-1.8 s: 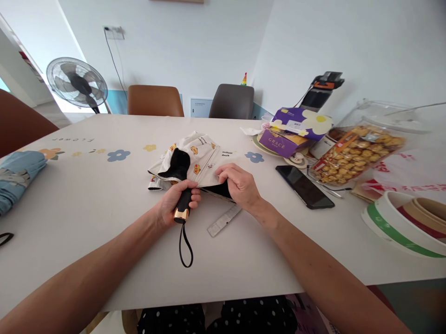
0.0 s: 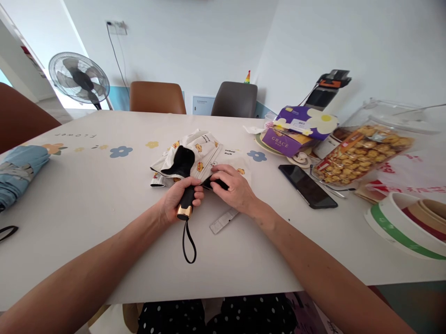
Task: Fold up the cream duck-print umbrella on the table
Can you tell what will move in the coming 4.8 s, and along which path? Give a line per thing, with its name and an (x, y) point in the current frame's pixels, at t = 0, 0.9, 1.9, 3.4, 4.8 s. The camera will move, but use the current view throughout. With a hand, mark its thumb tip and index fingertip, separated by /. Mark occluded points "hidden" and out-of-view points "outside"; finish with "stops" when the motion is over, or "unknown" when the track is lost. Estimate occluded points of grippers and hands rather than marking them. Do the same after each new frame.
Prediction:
cream duck-print folding umbrella: (197, 166) (197, 166) (207, 164) (208, 171) (207, 174)
left hand: (201, 182)/(196, 183) (204, 183)/(198, 185) (214, 193)/(207, 199) (215, 196)/(208, 201) (214, 194)/(206, 198)
right hand: (214, 182)/(211, 183) (214, 180)/(211, 179) (222, 173)/(224, 149) (235, 162)/(228, 158) (235, 161)/(226, 160)

